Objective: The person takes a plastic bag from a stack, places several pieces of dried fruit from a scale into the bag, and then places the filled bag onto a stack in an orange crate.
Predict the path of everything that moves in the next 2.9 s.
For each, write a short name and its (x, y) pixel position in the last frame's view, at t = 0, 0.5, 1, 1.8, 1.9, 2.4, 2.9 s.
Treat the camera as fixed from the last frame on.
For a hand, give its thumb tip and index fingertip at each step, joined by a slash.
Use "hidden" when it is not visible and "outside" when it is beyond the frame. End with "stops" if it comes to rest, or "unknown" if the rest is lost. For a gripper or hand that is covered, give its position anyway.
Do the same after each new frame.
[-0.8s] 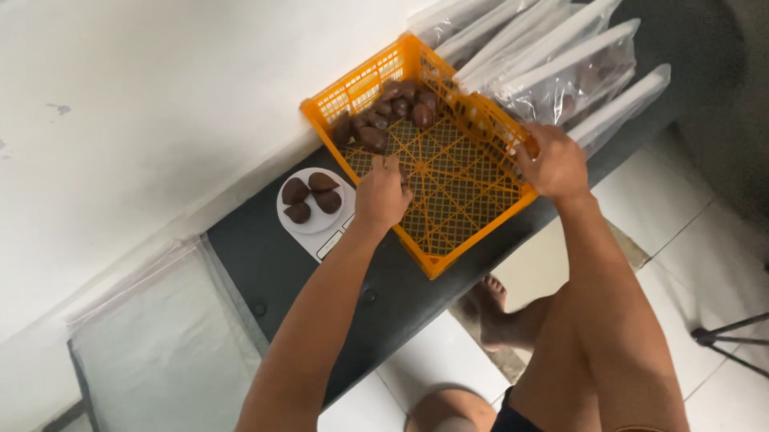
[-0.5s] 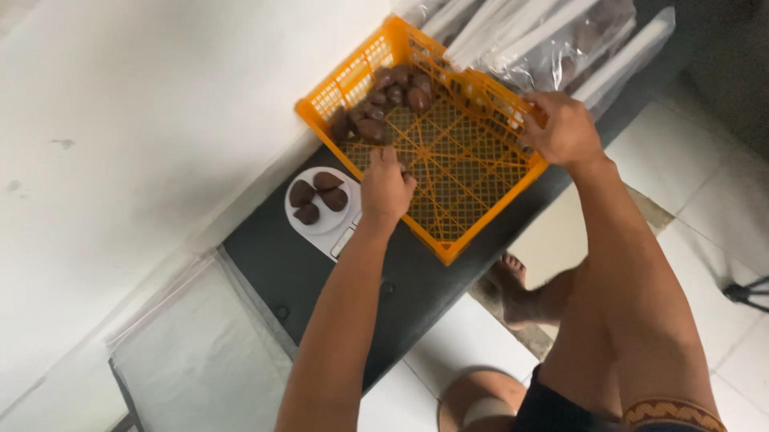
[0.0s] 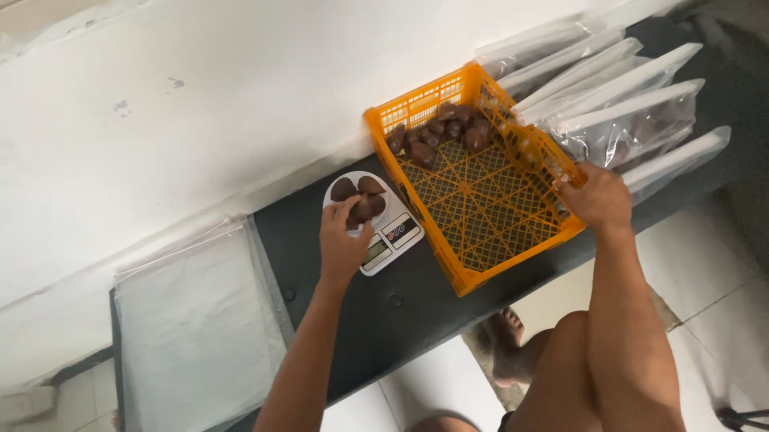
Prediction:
brown teardrop-shaped fruit: (362, 210) (360, 220) (363, 216) (350, 227) stops
clear plastic bag: (195, 336) (195, 336) (195, 336) (195, 336) (197, 336) (171, 351) (124, 408)
left hand: (368, 220)/(359, 197) (362, 229)/(356, 210) (368, 234)/(363, 220) (278, 392)/(255, 378) (270, 385)/(259, 380) (181, 384)/(188, 377) outside
right hand: (564, 183)/(570, 178) (558, 185)/(568, 179) (556, 186)/(568, 181) (425, 273)/(428, 239) (420, 274)/(431, 235) (412, 272)/(426, 227) (266, 339)/(252, 294)

